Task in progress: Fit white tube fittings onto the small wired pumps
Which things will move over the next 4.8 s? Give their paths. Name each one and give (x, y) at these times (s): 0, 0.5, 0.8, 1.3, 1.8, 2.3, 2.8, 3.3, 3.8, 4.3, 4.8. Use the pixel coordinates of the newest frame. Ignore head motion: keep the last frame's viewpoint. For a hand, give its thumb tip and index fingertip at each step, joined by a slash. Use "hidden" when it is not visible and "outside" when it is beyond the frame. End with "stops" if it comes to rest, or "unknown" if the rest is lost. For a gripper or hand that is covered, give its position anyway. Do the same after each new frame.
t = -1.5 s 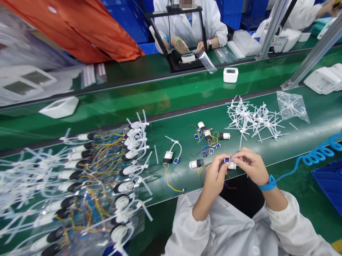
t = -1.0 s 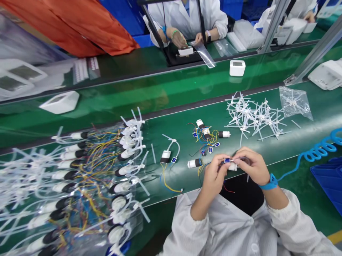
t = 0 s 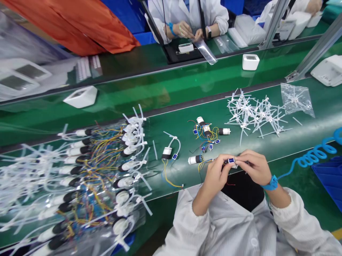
small white and black wired pump: (234, 165) (234, 165) (234, 165) (231, 168) (174, 168) (173, 126) (175, 128) (171, 129) stops
white branched tube fitting: (242, 164) (243, 161) (243, 163) (246, 163) (190, 150) (175, 107) (182, 117) (169, 115) stops
small white and black wired pump: (195, 160) (195, 160) (195, 160) (195, 160) (195, 160) (195, 160) (195, 160) (195, 160) (200, 155) (204, 156) (208, 157)
left hand: (232, 162)/(234, 159) (231, 162)/(233, 159) (232, 162)/(234, 160) (228, 164)/(232, 158) (162, 171)/(170, 151) (178, 127)/(167, 120) (175, 130)/(168, 116) (173, 145)/(175, 133) (204, 169)/(212, 163) (217, 154)/(224, 147) (217, 150)/(219, 143)
right hand: (237, 162)/(232, 161) (237, 160)/(235, 161) (236, 162)/(234, 163) (245, 162)/(239, 155) (233, 160)/(227, 155) (227, 158)/(223, 157) (229, 154)/(225, 155) (219, 170)/(216, 163) (229, 168)/(226, 171) (236, 176)/(235, 181) (239, 181)/(240, 189)

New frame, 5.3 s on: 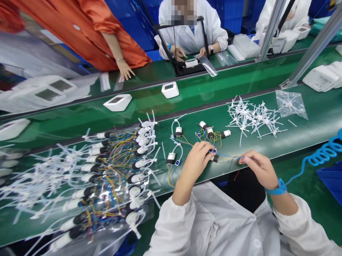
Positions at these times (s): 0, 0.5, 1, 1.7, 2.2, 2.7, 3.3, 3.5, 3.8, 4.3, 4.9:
small white and black wired pump: (213, 157) hidden hidden (224, 163) (225, 157) (228, 159) (223, 159) (223, 157) (224, 152) stops
white branched tube fitting: hidden hidden hidden (242, 129) (245, 147) (235, 154) (225, 150) (228, 145) (233, 143) (239, 146) (243, 147)
left hand: (214, 152)/(215, 151) (235, 174)/(237, 168) (247, 183)/(245, 186) (221, 157)/(221, 151) (221, 154)/(220, 150) (226, 155)/(225, 155) (218, 153)/(217, 154) (218, 151)/(218, 151) (222, 155)/(218, 147) stops
right hand: (244, 158)/(241, 164) (241, 163)/(236, 172) (219, 166)/(226, 176) (242, 123)/(243, 126) (244, 141)/(242, 146) (234, 147)/(230, 150) (221, 153)/(214, 151) (227, 146)/(223, 150) (231, 145)/(230, 146) (230, 151)/(233, 150) (229, 152)/(235, 151)

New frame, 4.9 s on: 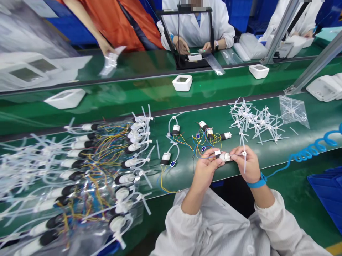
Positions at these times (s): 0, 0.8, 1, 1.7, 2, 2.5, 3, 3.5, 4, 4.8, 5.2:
small white and black wired pump: (224, 156) (226, 159) (225, 159) (225, 159) (225, 160) (225, 159) (223, 160) (227, 163) (225, 162) (228, 163) (229, 164)
white branched tube fitting: (244, 153) (245, 162) (245, 163) (244, 163) (244, 163) (243, 162) (241, 155) (243, 161) (238, 160) stops
left hand: (222, 159)/(218, 150) (226, 162)/(222, 154) (226, 162)/(222, 154) (227, 163)/(223, 155) (226, 163)/(222, 155) (226, 163)/(222, 155) (221, 157)/(219, 153) (226, 160)/(227, 154) (223, 160)/(224, 159) (227, 161)/(227, 159) (228, 162)/(228, 161)
right hand: (230, 157)/(236, 156) (231, 161)/(235, 162) (231, 162)/(233, 162) (231, 162)/(230, 162) (232, 162)/(230, 161) (230, 162)/(229, 161) (243, 154)/(238, 142) (240, 150)/(237, 140) (233, 156)/(234, 156) (230, 159)/(235, 159) (230, 160)/(237, 160)

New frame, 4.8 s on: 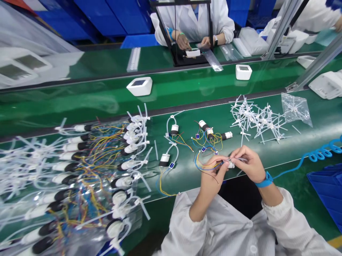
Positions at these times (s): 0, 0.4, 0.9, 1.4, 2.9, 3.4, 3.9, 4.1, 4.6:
small white and black wired pump: (230, 164) (231, 165) (231, 166) (229, 165) (214, 171) (180, 178) (169, 163) (165, 169) (177, 168)
white branched tube fitting: (241, 161) (242, 162) (240, 162) (238, 163) (239, 162) (181, 158) (166, 147) (162, 151) (175, 152)
left hand: (228, 162)/(229, 160) (230, 163)/(230, 162) (230, 163)/(231, 164) (231, 163)/(232, 165) (208, 168)/(210, 161) (182, 190)/(173, 179) (173, 173)/(162, 164) (170, 180)/(161, 171) (177, 185)/(176, 175)
right hand: (231, 160)/(237, 159) (232, 160)/(239, 161) (233, 162)/(241, 163) (232, 162)/(238, 165) (246, 151)/(238, 154) (241, 153)/(236, 155) (239, 154)/(234, 155) (231, 160)/(226, 155) (232, 157)/(227, 155)

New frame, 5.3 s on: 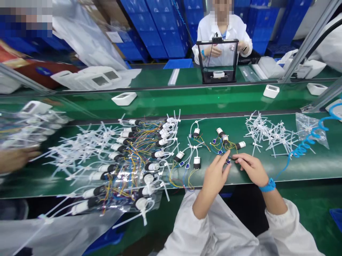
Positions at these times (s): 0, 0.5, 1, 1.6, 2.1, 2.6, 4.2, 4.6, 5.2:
small white and black wired pump: (240, 145) (240, 145) (238, 148) (235, 162) (231, 162) (231, 165) (234, 165) (227, 165) (231, 164)
left hand: (230, 165)/(232, 153) (223, 160)/(226, 159) (227, 157)/(233, 158) (219, 150)/(221, 152) (217, 161)/(220, 163) (226, 160)/(231, 162) (232, 165)/(232, 163) (220, 162)/(222, 165) (225, 169)/(221, 160)
right hand: (236, 158)/(231, 156) (242, 155)/(236, 154) (236, 166)/(232, 154) (243, 155)/(239, 154) (239, 160)/(237, 157) (231, 167)/(222, 160) unknown

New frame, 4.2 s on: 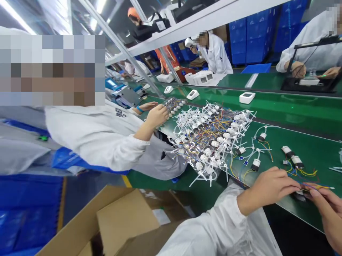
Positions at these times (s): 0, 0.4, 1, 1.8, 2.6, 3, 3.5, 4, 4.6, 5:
small white and black wired pump: (300, 193) (297, 187) (296, 190) stops
small white and black wired pump: (297, 161) (297, 161) (297, 161) (297, 161) (297, 162) (328, 173) outside outside outside outside
left hand: (302, 191)/(300, 189) (294, 180)/(292, 184) (292, 190)/(285, 177) (293, 181)/(290, 184) (284, 174)/(281, 176) (276, 168)/(274, 169) (273, 165)/(272, 165) (324, 188)/outside (325, 189)/(326, 193) (328, 191)/(322, 188)

